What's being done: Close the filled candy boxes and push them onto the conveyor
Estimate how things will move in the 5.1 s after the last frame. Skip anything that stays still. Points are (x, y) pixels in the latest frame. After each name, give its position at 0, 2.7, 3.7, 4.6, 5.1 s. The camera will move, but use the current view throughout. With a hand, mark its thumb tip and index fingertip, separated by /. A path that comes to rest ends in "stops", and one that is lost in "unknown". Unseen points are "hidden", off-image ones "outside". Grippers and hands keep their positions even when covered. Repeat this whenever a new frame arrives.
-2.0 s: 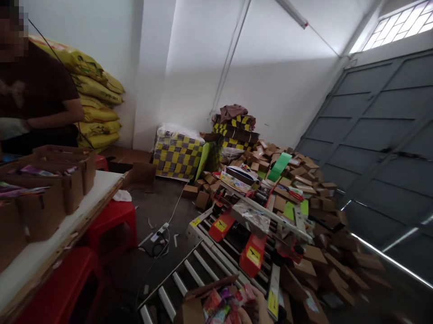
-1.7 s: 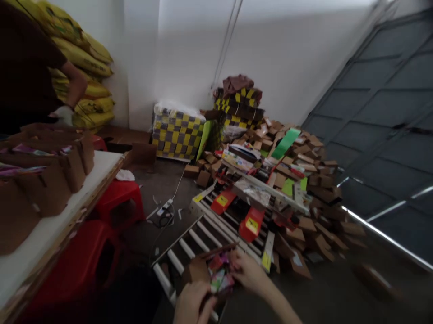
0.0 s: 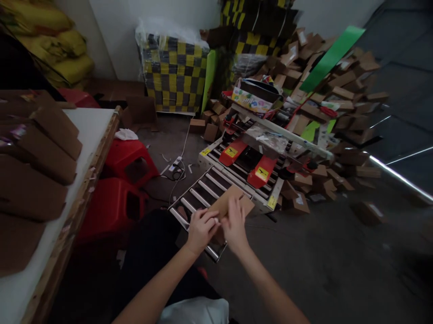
cardboard candy box: (17, 241) (221, 206) (226, 213) (231, 168) hidden
cardboard candy box: (28, 189) (28, 189) (28, 189) (28, 189) outside
left hand: (217, 221)/(218, 222) (208, 206)/(203, 195) (214, 223)/(213, 220) outside unknown
right hand: (224, 217)/(231, 198) (231, 201)/(238, 202) (241, 207)/(250, 197) (144, 211)/(143, 196) outside/(27, 204)

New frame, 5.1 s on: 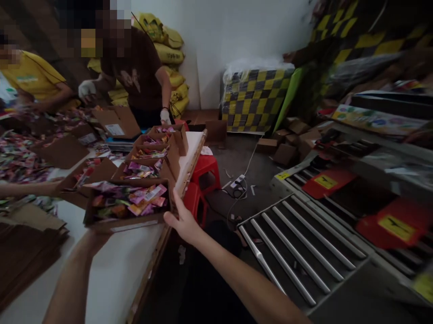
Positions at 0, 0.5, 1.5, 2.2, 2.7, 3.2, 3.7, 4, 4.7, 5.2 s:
cardboard candy box: (130, 207) (301, 255) (317, 266) (314, 263) (323, 272) (336, 217) hidden hidden hidden hidden
cardboard candy box: (145, 173) (145, 173) (145, 173) (145, 173) (145, 173) (145, 173) (139, 193) (127, 201) (334, 272) (327, 257)
right hand: (161, 216)/(172, 189) (369, 267)/(353, 256) (344, 278)/(364, 268) (300, 236)/(305, 247) (325, 295)/(357, 278) (332, 224)/(341, 207) (169, 213)/(176, 192) (156, 211)/(166, 186) (378, 300)/(367, 274) (333, 258)/(335, 263)

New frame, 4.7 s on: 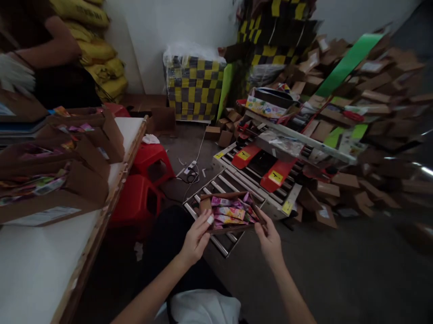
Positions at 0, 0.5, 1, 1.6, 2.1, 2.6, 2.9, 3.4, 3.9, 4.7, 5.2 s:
cardboard candy box: (231, 213) (229, 206) (229, 208) (245, 173) (245, 161) hidden hidden hidden hidden hidden hidden
cardboard candy box: (51, 193) (51, 193) (51, 193) (51, 193) (25, 199) (170, 210) (232, 215) (230, 211) (231, 207) (234, 208) (236, 211)
left hand: (210, 235)/(214, 216) (216, 216)/(202, 190) (214, 217)/(213, 211) (141, 221)/(139, 216) outside/(16, 211) unknown
right hand: (258, 223)/(257, 210) (240, 207)/(243, 210) (230, 204)/(228, 212) (241, 179)/(242, 171) (82, 209)/(100, 182) unknown

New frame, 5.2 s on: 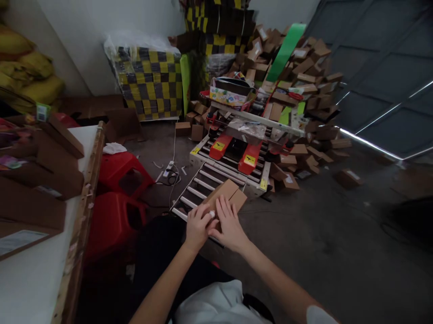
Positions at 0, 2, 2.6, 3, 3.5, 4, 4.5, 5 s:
cardboard candy box: (28, 225) (204, 203) (212, 204) (213, 203) (215, 200) (216, 201) (216, 194) (225, 163)
left hand: (213, 218)/(214, 215) (183, 211)/(183, 207) (209, 222)/(208, 216) (210, 212)/(197, 189) (208, 209)/(197, 193) (209, 209)/(204, 204) (195, 217)/(200, 217) (134, 268)/(135, 265)
right hand: (208, 225)/(214, 198) (237, 208)/(233, 200) (228, 209)/(226, 199) (225, 205)/(225, 196) (211, 197)/(213, 200) (217, 199)/(217, 195) (208, 214)/(214, 190) (216, 165)/(222, 154)

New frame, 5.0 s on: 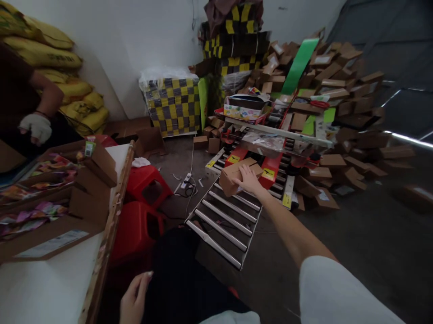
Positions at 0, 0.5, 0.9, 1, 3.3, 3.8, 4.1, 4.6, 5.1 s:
cardboard candy box: (49, 227) (49, 227) (49, 227) (49, 227) (228, 230) (236, 224) (235, 222) (237, 224) (243, 232)
left hand: (148, 279)/(150, 276) (141, 281)/(143, 278) (138, 277)/(139, 276) (130, 280)/(135, 279) unknown
right hand: (231, 179)/(237, 168) (236, 177)/(240, 166) (235, 187)/(241, 167) (243, 183)/(247, 166) (252, 241)/(250, 241) (250, 244)/(246, 221) (244, 227)/(246, 218) (224, 221)/(224, 224) (234, 241)/(244, 217)

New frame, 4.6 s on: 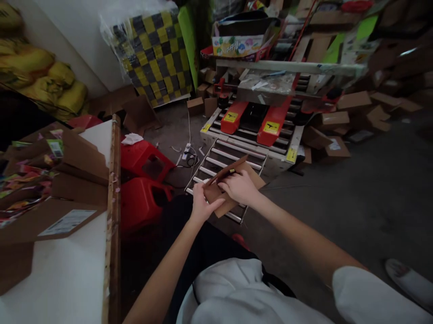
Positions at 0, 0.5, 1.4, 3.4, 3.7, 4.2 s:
cardboard candy box: (231, 186) (237, 193) (221, 134) hidden hidden hidden
cardboard candy box: (51, 209) (51, 209) (51, 209) (220, 193) (237, 187) (233, 185)
left hand: (224, 201)/(210, 181) (224, 201)/(223, 201) (62, 240)/(36, 239) unknown
right hand: (220, 185)/(221, 187) (229, 202)/(239, 178) unknown

